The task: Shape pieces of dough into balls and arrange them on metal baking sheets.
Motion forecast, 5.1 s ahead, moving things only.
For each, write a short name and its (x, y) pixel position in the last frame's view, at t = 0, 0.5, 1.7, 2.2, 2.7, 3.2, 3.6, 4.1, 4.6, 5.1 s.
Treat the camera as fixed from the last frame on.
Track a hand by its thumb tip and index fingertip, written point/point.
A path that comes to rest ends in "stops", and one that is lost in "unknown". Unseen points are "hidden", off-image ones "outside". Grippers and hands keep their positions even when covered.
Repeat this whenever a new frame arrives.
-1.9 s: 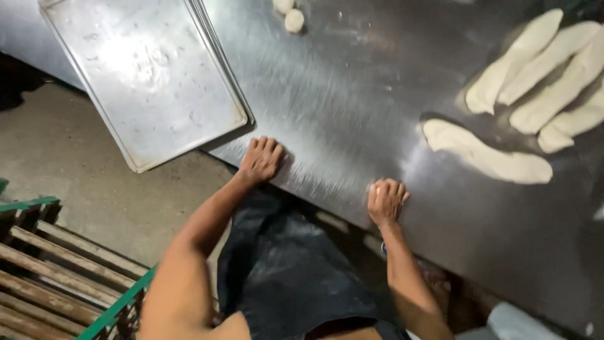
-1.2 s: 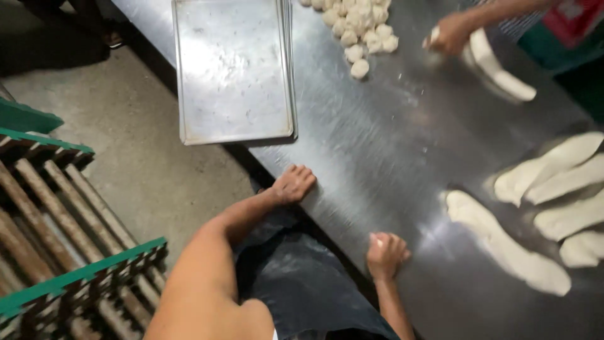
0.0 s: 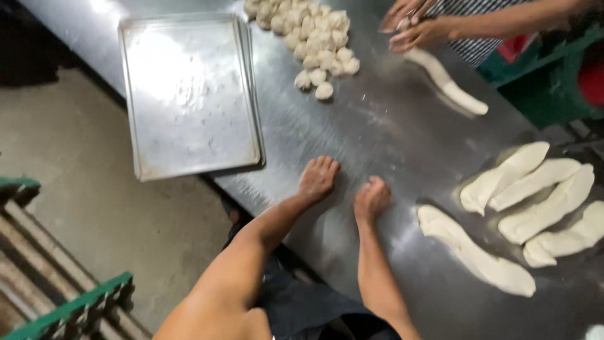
small dough ball: hidden hidden hidden hidden hidden (174, 56) (177, 52) (182, 57) (205, 59) (205, 59)
small dough ball: hidden hidden hidden (386, 218) (364, 193) (266, 123) (191, 80) (192, 85) (211, 88) (211, 88)
small dough ball: hidden hidden hidden hidden hidden hidden hidden hidden (339, 78) (311, 202)
left hand: (332, 174)/(333, 168) (313, 179)/(312, 169) (351, 190)/(355, 185) (350, 208)/(362, 193) (267, 157)/(262, 146) (183, 63)/(173, 51) (179, 52)/(172, 41) (184, 59)/(177, 54) (166, 80)/(158, 70) (311, 96)/(301, 69)
right hand: (368, 185)/(373, 178) (382, 214)/(386, 210) (376, 190)/(380, 184) (385, 209)/(401, 201) (355, 195)/(362, 185) (251, 125)/(263, 110) (176, 80)/(181, 60) (180, 84)/(180, 65) (337, 79)/(352, 66) (311, 203)/(322, 194)

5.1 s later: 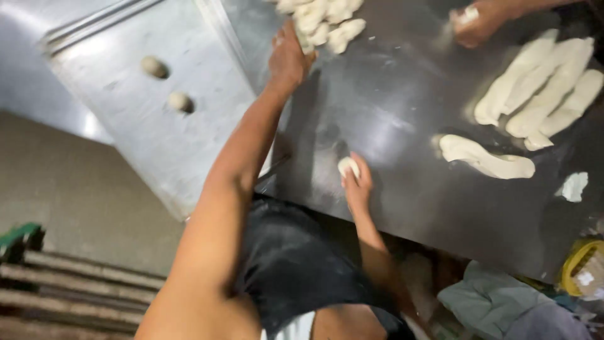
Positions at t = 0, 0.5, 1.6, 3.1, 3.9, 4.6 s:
small dough ball: (347, 168) (416, 185) (449, 152) hidden hidden (406, 159)
small dough ball: (305, 42) hidden hidden hidden hidden (341, 163)
left hand: (315, 50)/(294, 17) (328, 157)/(335, 143) (401, 137)/(402, 127) (375, 155)/(375, 147) (380, 149)/(384, 137) (339, 168)/(335, 152)
right hand: (348, 169)/(355, 156) (415, 184)/(420, 181) (449, 148)/(454, 148) (439, 171)/(445, 167) (442, 165)/(445, 158) (401, 165)/(406, 150)

